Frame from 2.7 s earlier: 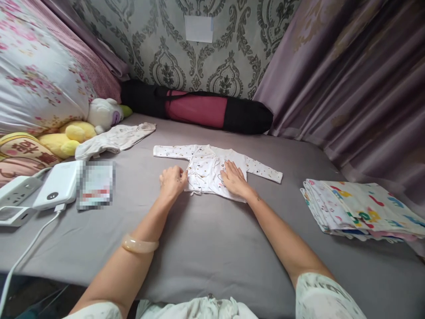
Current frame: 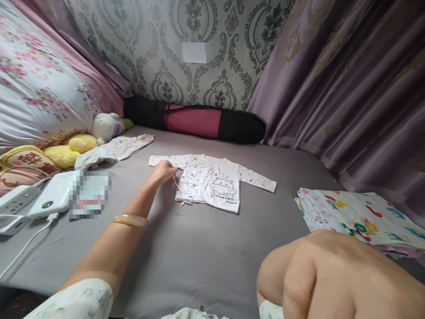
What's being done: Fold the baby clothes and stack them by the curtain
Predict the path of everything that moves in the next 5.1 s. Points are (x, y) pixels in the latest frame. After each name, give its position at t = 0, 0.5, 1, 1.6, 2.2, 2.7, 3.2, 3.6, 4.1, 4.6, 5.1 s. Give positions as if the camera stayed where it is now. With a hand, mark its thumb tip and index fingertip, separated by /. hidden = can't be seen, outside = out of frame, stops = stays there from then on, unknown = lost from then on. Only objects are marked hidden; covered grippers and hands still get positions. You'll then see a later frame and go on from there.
left hand: (177, 171)/(176, 176) (190, 170)/(195, 167) (198, 179)/(195, 169) (203, 169)/(202, 168) (236, 174)/(240, 169) (241, 179)/(240, 166) (239, 180)/(239, 167) (217, 173)/(215, 162) (198, 183)/(196, 173) (194, 177)/(193, 170) (194, 176)/(194, 170)

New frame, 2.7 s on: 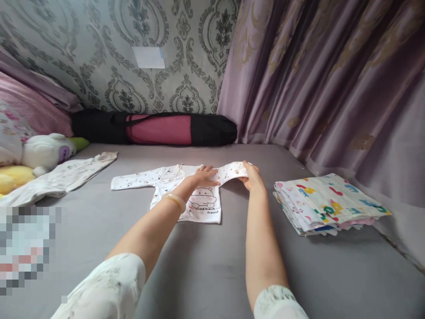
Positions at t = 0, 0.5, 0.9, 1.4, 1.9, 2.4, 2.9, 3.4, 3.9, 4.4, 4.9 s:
left hand: (219, 184)/(218, 170) (218, 184)/(217, 171) (193, 183)/(190, 171) (174, 198)/(171, 187) (169, 192)/(167, 184) (169, 191)/(168, 184) (167, 190)/(168, 184) (166, 190)/(167, 184) (169, 190)/(170, 185) stops
right hand: (242, 162)/(242, 163) (225, 162)/(224, 163) unknown

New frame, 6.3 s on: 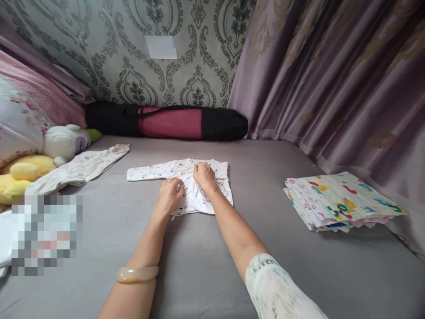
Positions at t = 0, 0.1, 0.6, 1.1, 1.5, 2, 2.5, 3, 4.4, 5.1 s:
left hand: (182, 186)/(184, 184) (182, 186)/(184, 184) (182, 187)/(185, 185) (190, 188)/(193, 184) (198, 194)/(198, 189) (171, 177)/(173, 176) (139, 172)/(130, 172) (138, 171)/(132, 170) (155, 146)/(151, 147) (170, 161)/(173, 158)
right hand: (195, 167)/(195, 169) (194, 166)/(194, 170) (214, 168)/(222, 163) (207, 167)/(211, 161) (196, 172)/(199, 165) (190, 170)/(185, 167) (192, 168)/(184, 169) (189, 164)/(191, 159) (172, 164)/(174, 159) (197, 164)/(195, 163)

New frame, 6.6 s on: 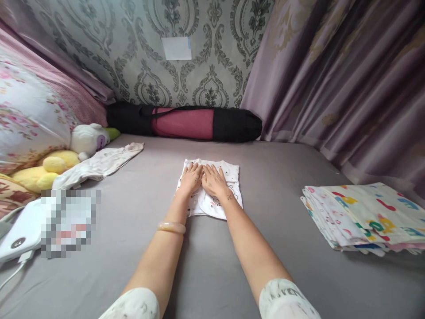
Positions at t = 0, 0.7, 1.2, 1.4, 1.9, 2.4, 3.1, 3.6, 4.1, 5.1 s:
white patterned baby shirt: (209, 189) (209, 190) (209, 190) (209, 190) (209, 190) (209, 189) (209, 192) (208, 193) (208, 191) (206, 204)
left hand: (202, 172)/(202, 166) (202, 171)/(196, 165) (199, 169)/(194, 163) unknown
right hand: (204, 176)/(204, 166) (208, 172)/(209, 166) (216, 170)/(222, 163) (216, 170)/(223, 165) (223, 170)/(232, 165) (211, 179)/(209, 169) (223, 194)/(219, 185) (236, 221)/(232, 220) (240, 215)/(230, 210) (248, 229)/(233, 226)

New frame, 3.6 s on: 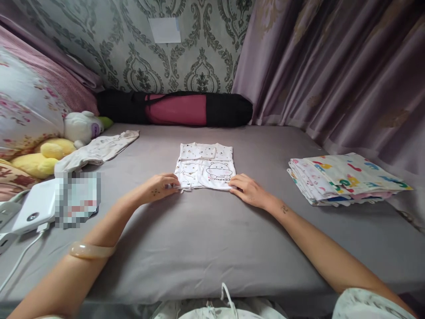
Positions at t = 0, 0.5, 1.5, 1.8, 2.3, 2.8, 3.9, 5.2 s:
left hand: (179, 189)/(180, 189) (176, 183)/(184, 182) (172, 191)/(180, 189) (179, 166)/(182, 165) (183, 155)/(185, 154) (183, 154)/(183, 155) (186, 150)/(182, 150) (200, 164)/(199, 156)
right hand: (232, 190)/(228, 190) (235, 184)/(226, 182) (242, 192)/(229, 191) (237, 167)/(228, 164) (233, 157)/(226, 155) (231, 156)/(229, 155) (229, 149)/(231, 149) (207, 164)/(208, 156)

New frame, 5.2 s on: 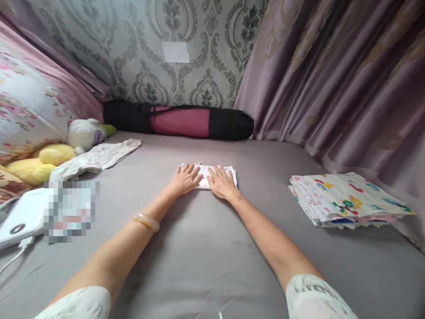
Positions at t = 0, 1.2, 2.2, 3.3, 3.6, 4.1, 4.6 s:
left hand: (200, 177)/(200, 168) (191, 176)/(187, 167) (184, 175)/(184, 169) (181, 174)/(183, 169) (179, 172)/(181, 166) (175, 171)/(177, 165) (174, 168)/(176, 165)
right hand: (208, 177)/(208, 169) (224, 178)/(227, 169) (214, 174)/(216, 167) (195, 175)/(197, 168) (187, 174)/(190, 166) (182, 173)/(186, 166) (177, 173)/(181, 165)

